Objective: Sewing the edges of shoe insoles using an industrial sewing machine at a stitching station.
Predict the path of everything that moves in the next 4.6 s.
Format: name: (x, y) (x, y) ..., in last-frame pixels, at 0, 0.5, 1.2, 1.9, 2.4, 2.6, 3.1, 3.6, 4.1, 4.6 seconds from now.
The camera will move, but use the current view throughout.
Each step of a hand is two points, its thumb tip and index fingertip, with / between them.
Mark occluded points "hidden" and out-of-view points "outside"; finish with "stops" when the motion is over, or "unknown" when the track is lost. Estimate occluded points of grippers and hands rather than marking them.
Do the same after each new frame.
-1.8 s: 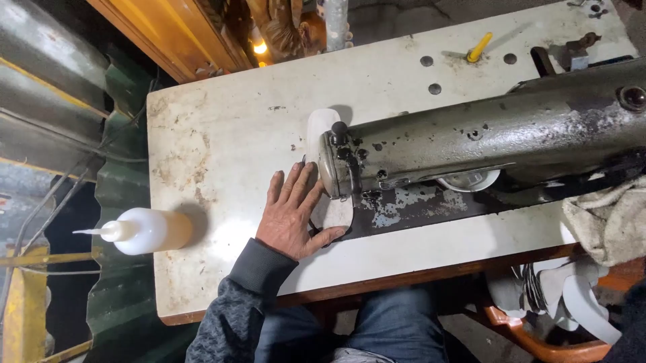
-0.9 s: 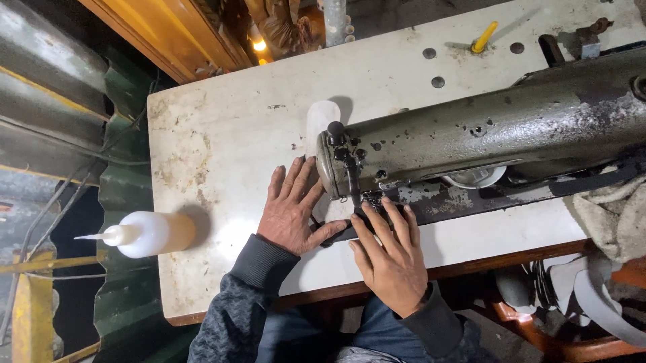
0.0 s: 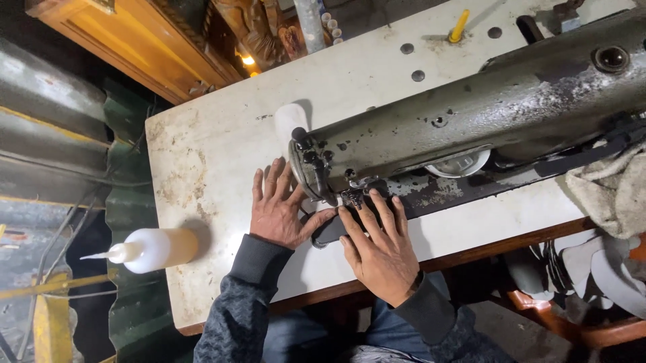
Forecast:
white shoe insole: (299, 165) (284, 177) (282, 215) (311, 227) (318, 232) (322, 233) (322, 225) (323, 219) (320, 212) (316, 203)
left hand: (332, 215)/(311, 167) (325, 221)/(299, 181) (326, 245)/(298, 210) (329, 275)/(306, 244) (342, 309)/(325, 280) (347, 313)/(334, 288) (339, 296)/(328, 272) (341, 282)/(327, 253) (345, 267)/(329, 242) (344, 254)/(328, 229)

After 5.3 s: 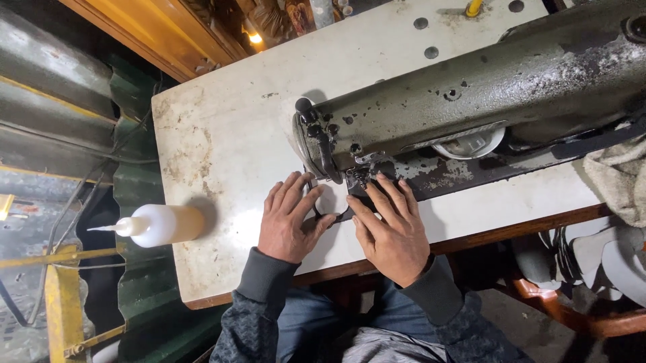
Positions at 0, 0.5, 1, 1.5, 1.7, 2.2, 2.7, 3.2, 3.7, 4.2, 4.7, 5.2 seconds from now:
white shoe insole: (311, 161) (308, 151) (302, 143) (283, 178) (286, 207) (306, 221) (344, 228) (340, 216) (342, 202) (340, 194) (332, 188) (321, 182)
left hand: (338, 217)/(324, 189) (334, 205)/(318, 175) (332, 195)/(318, 164) (330, 205)/(311, 186) (335, 216)/(317, 196) (335, 247)/(307, 216) (361, 299)/(347, 263) (364, 282)/(345, 250) (369, 267)/(347, 233) (357, 254)/(341, 224) (347, 239)/(328, 214) (335, 225)/(321, 205)
right hand: (356, 217)/(348, 200) (345, 221)/(347, 195) (343, 221)/(347, 192) (346, 221)/(349, 194) (346, 220)/(351, 195) (350, 223)/(352, 195) (369, 222)/(355, 204) (376, 218)/(358, 202) (376, 217)/(360, 199) (376, 216)/(362, 196) (365, 218)/(358, 199) (359, 217)/(355, 201)

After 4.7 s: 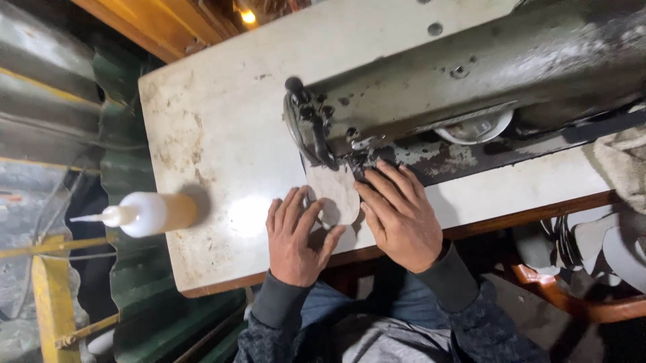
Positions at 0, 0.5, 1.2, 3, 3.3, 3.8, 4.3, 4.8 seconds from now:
white shoe insole: (327, 175) (318, 169) (319, 125) (245, 118) (193, 123) (176, 112) stops
white shoe insole: hidden hidden hidden hidden hidden (460, 231) (412, 207) (413, 212)
plastic squeeze bottle of yellow oil: (152, 214) (152, 214) (152, 214) (152, 214) (152, 214) (152, 214) (149, 217) (241, 233)
left hand: (343, 228)/(323, 202) (331, 214)/(316, 193) (331, 196)/(314, 174) (274, 158)/(245, 150) (227, 156)/(204, 145) (207, 193)/(198, 179) (180, 220)/(113, 229) (255, 254)/(214, 209)
right hand: (362, 206)/(355, 186) (356, 205)/(352, 188) (355, 207)/(349, 186) (555, 214)/(551, 213) (523, 225)/(515, 223) (483, 290)/(462, 289) (406, 256)/(385, 220) (415, 242)/(392, 218)

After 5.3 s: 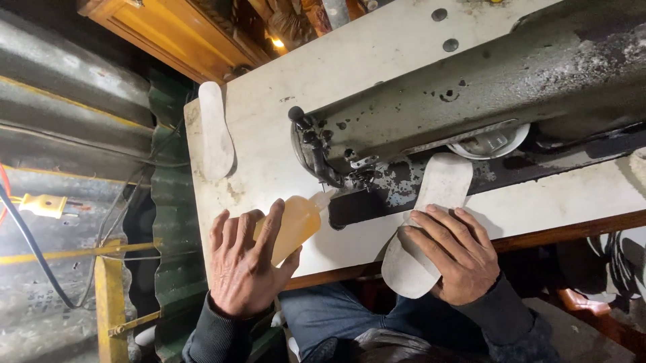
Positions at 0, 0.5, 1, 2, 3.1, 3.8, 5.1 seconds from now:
plastic squeeze bottle of yellow oil: (288, 227) (291, 219) (293, 214) (299, 213) (299, 212) (298, 209) (293, 222)
left hand: (295, 248)/(279, 202) (294, 239)/(287, 193) (293, 236)/(287, 189) (296, 238)/(295, 190) (293, 236)/(295, 189) (292, 232)/(294, 185) (305, 247)/(279, 202)
right hand: (433, 253)/(407, 228) (423, 254)/(409, 227) (433, 252)/(412, 228) (423, 267)/(409, 229) (421, 267)/(409, 228) (419, 270)/(409, 228) (435, 255)/(415, 228)

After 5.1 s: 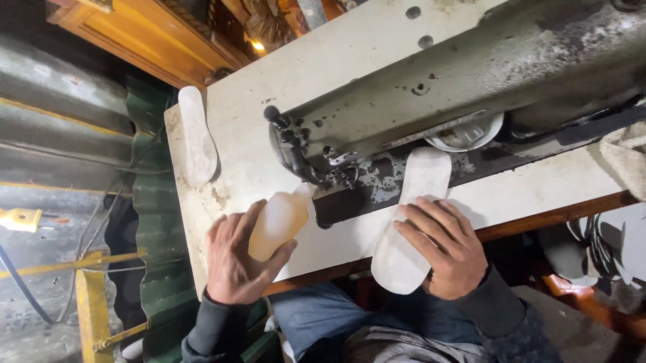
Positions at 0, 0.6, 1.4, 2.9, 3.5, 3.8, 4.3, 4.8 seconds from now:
white shoe insole: (414, 219) (410, 223) (410, 223) (409, 221) (410, 219) (411, 220) (411, 220) (390, 257)
plastic squeeze bottle of yellow oil: (278, 224) (204, 250) (196, 239) stops
left hand: (291, 248)/(263, 204) (220, 266)/(190, 235) (246, 269)/(241, 260) (123, 259)/(132, 262) (126, 253)/(130, 258) (131, 251)/(135, 252) (136, 252)/(141, 250) (273, 269)/(265, 242)
right hand: (420, 249)/(398, 223) (425, 245)/(400, 224) (439, 278)/(393, 227) (433, 268)/(398, 230) (435, 267)/(399, 228) (434, 267)/(400, 228) (432, 264)/(398, 227) (418, 315)/(380, 268)

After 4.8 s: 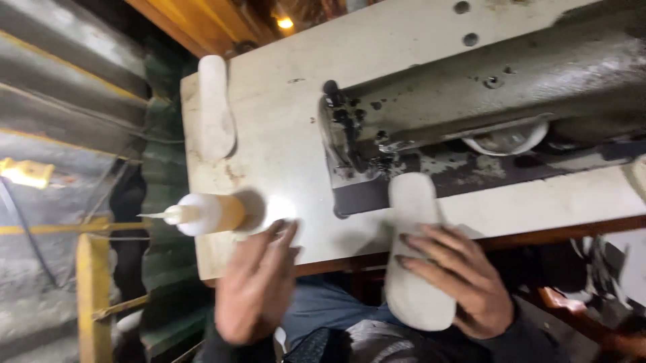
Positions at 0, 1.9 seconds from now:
white shoe insole: (418, 250) (445, 299)
left hand: (294, 251)/(290, 221) (371, 254)/(381, 223)
right hand: (446, 310)/(404, 260) outside/(448, 310)

